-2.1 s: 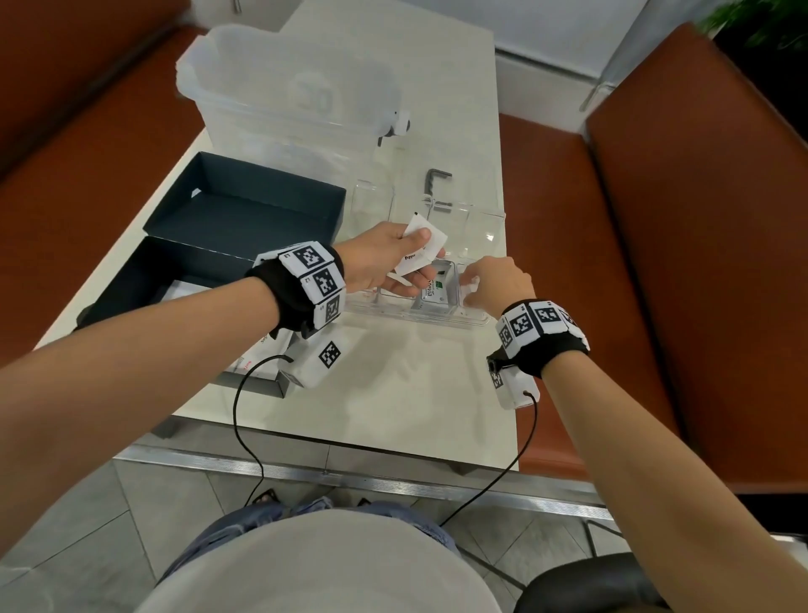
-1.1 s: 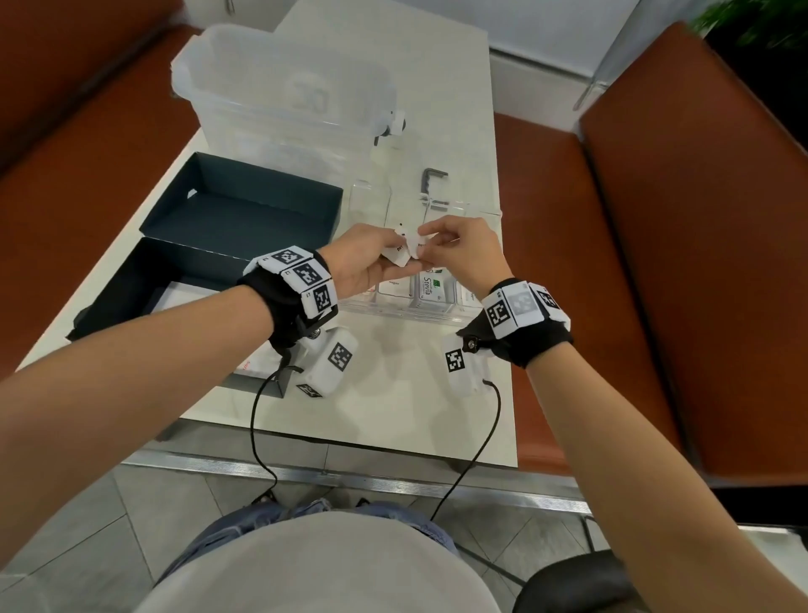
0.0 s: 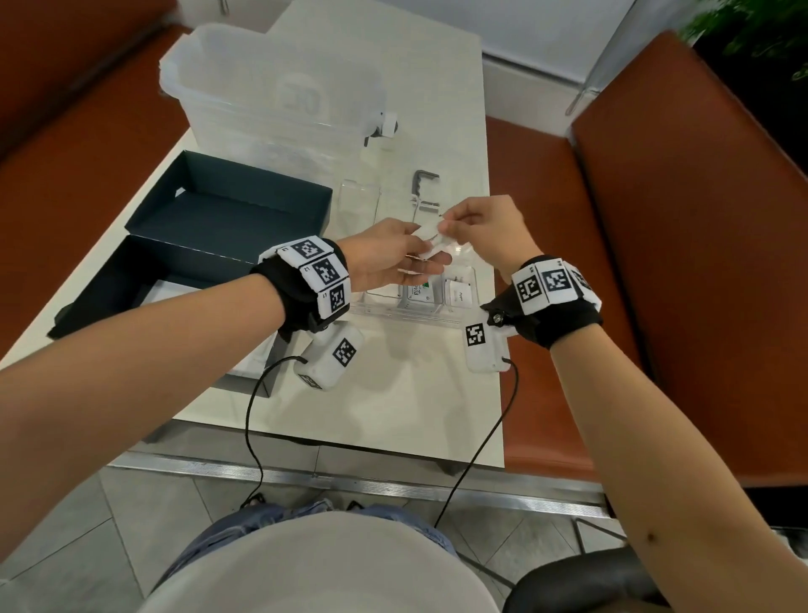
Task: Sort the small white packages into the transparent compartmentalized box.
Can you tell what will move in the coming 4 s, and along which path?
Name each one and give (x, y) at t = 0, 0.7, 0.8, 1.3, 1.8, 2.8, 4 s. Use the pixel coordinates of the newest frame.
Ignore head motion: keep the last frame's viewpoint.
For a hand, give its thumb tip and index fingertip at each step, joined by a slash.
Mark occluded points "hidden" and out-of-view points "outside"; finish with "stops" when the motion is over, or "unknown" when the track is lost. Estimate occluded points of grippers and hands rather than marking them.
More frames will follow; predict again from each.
small bunch of white packets: (434, 240) (456, 288) (456, 290) (456, 288) hidden hidden hidden
left hand: (429, 248)/(441, 244) (423, 253)/(431, 247) (421, 251)/(430, 246) (399, 243)/(410, 239) (225, 207)/(243, 205) (112, 263)/(147, 235) (121, 265)/(148, 233)
right hand: (440, 225)/(441, 222) (461, 283)/(456, 280) (460, 284)/(458, 284) (452, 281)/(455, 287) (231, 253)/(232, 259) (176, 349)/(189, 345) (227, 351)/(208, 368)

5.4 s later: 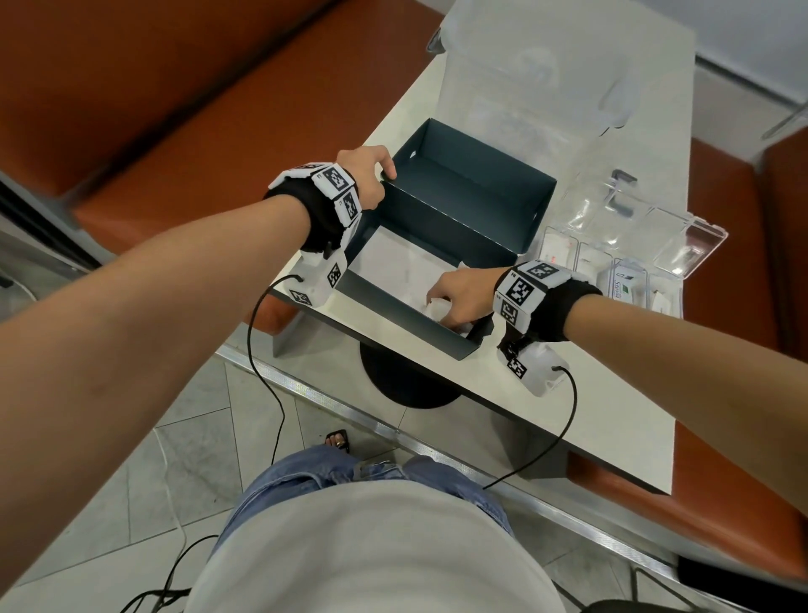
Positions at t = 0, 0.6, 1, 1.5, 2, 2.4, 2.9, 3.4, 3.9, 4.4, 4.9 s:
stack of white packets: (438, 308) (448, 289) (537, 205) (642, 174) (666, 217) (627, 204) (591, 195) (585, 207) (599, 215) (623, 238) (620, 238)
small white packet: hidden hidden hidden hidden hidden (666, 241) (606, 265) (597, 267) (603, 277) (603, 277) hidden
small white packet: hidden hidden hidden hidden hidden hidden hidden hidden hidden (727, 246) (679, 305)
left hand: (370, 195)/(393, 176) (377, 203)/(391, 178) (496, 127)/(483, 133) (654, 169)/(669, 179) (695, 221)/(675, 224) (652, 230)/(633, 222) (618, 204)/(607, 207) (615, 165)/(599, 204) (626, 160)/(626, 211) (641, 226)/(638, 234) (635, 229)/(633, 233)
right hand: (440, 324)/(439, 317) (452, 302)/(458, 297) (526, 210)/(525, 195) (617, 177)/(629, 181) (686, 234)/(681, 228) (666, 237)/(663, 226) (611, 260)/(603, 260) (593, 282)/(582, 275) (595, 218)/(618, 207) (720, 249)/(715, 237) (686, 290)/(672, 293)

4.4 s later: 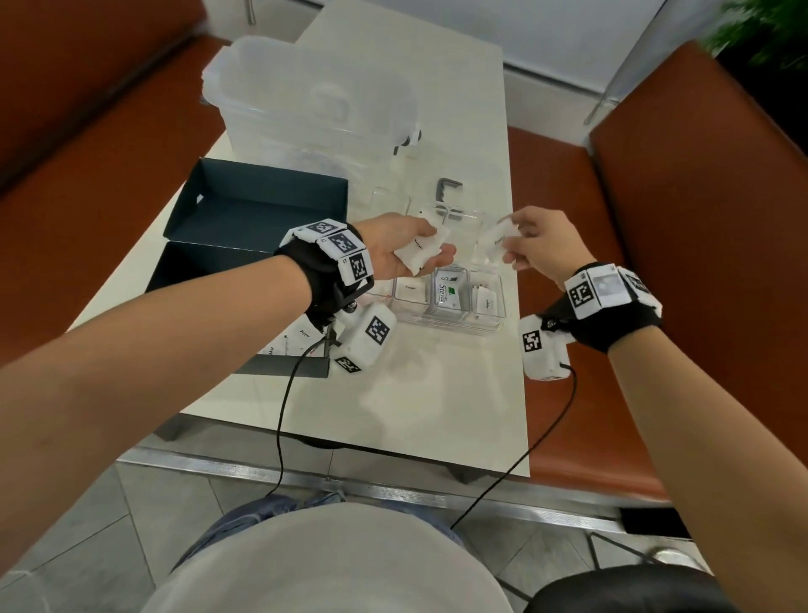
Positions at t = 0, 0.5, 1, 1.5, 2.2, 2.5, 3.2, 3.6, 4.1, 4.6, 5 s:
stack of white packets: (422, 248) (420, 249) (415, 247) (422, 241) (375, 220) (367, 224) (361, 230) (352, 240) (339, 248) (323, 243) (316, 246)
small white packet: (499, 238) (491, 296) (483, 299) (488, 302) hidden hidden hidden hidden hidden hidden hidden
small white packet: hidden hidden hidden hidden (431, 240) (421, 269) (407, 279) (410, 282) (410, 282) hidden hidden
white packet with red print: hidden hidden hidden hidden (392, 269) (370, 360) (370, 360) (362, 339) (361, 364) (379, 271) (370, 274)
left hand: (430, 234)/(436, 241) (428, 238)/(432, 241) (427, 228)/(432, 240) (423, 200)/(444, 232) (376, 225)/(387, 220) (370, 231)/(378, 223) (365, 228)/(375, 228) (357, 235)/(362, 233) (345, 242)/(350, 240) (330, 238)/(337, 237) (321, 239)/(331, 240)
right hand: (507, 239)/(502, 229) (501, 280)/(494, 284) (488, 303)/(483, 300) (452, 231)/(454, 230) (446, 233)/(448, 225) (438, 255)/(434, 249) (416, 280)/(410, 279) (366, 344)/(357, 330) (374, 367)/(371, 354) (399, 258)/(399, 255) (387, 265)/(386, 261)

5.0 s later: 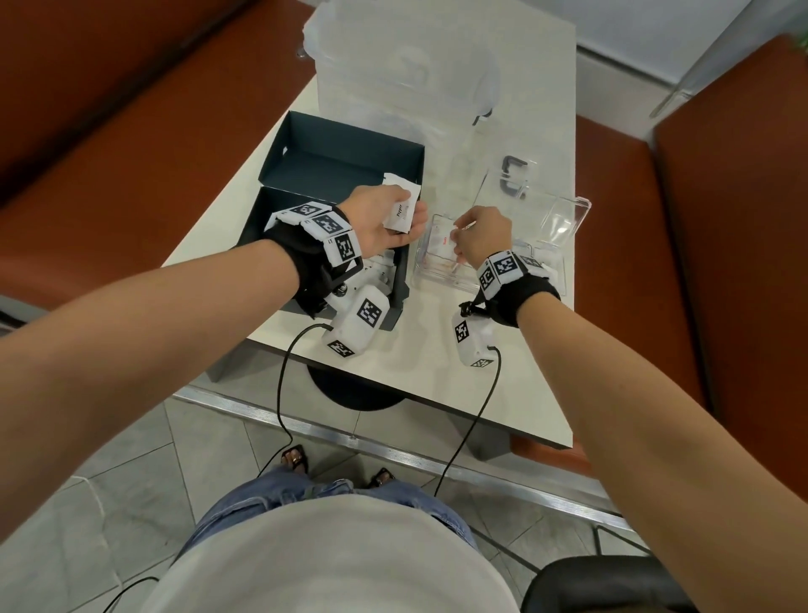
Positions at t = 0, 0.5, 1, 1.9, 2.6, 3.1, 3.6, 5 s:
stack of white packets: (400, 204) (416, 198) (458, 187) (514, 208) (519, 202) (504, 210) hidden hidden
left hand: (407, 197)/(414, 200) (413, 167)/(434, 192) (469, 204)/(474, 192) (519, 213)/(524, 207) (517, 208)/(523, 190) (499, 206)/(494, 201) (468, 195)/(474, 193) (261, 226)/(251, 201)
right hand: (457, 232)/(456, 228) (440, 249)/(443, 241) (470, 195)/(476, 183) (566, 258)/(560, 259) (562, 196)/(560, 183) (512, 217)/(510, 209) (497, 249)/(491, 240) (385, 302)/(353, 267)

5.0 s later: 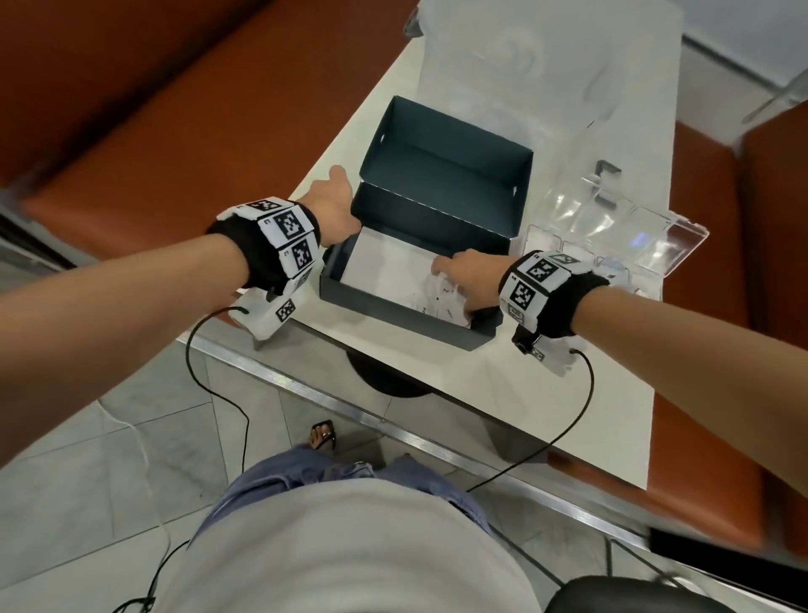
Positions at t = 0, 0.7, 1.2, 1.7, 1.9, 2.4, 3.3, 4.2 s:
bunch of white packets: (443, 297) (443, 297) (443, 297) (443, 297) (385, 270) (368, 269) (359, 266) (340, 161)
left hand: (353, 221)/(343, 192) (353, 219)/(348, 192) (353, 222)/(350, 195) (353, 221)/(351, 195) (352, 219)/(351, 195) (353, 221)/(350, 194) (361, 220)/(349, 201) (351, 167)/(369, 173)
right hand: (467, 313)/(434, 270) (433, 308)/(409, 267) (442, 306)/(420, 289) (433, 313)/(424, 264) (405, 303)/(401, 257) (376, 296)/(361, 262) (358, 281)/(355, 270) (370, 211)/(377, 202)

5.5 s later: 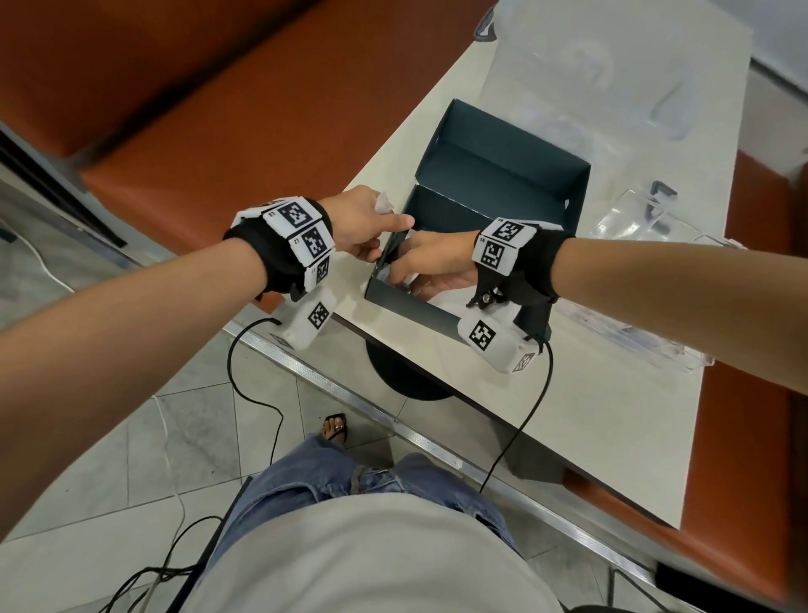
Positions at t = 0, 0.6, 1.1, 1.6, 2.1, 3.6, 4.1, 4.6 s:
bunch of white packets: (383, 205) (392, 210) (398, 197) (396, 197) (488, 174) (711, 204) (723, 240) (709, 250)
few small white packets: hidden (447, 276) (421, 291) (452, 298) (528, 239) (724, 269) (742, 277) (700, 327)
dark teal cardboard box: (482, 225) (482, 225) (493, 217) (478, 224) (498, 218) stops
left hand: (412, 219)/(393, 226) (407, 222)/(389, 220) (403, 204)/(393, 200) (399, 203)/(391, 201) (514, 186)/(491, 189) (736, 252)/(723, 243) (737, 276)/(734, 268) (721, 284)/(704, 280)
right hand: (394, 287)/(383, 283) (441, 265)/(422, 269) (434, 299)/(379, 275) (457, 308)/(433, 308) (524, 235)/(505, 209) (733, 257)/(731, 236) (754, 271)/(757, 259) (718, 317)/(715, 312)

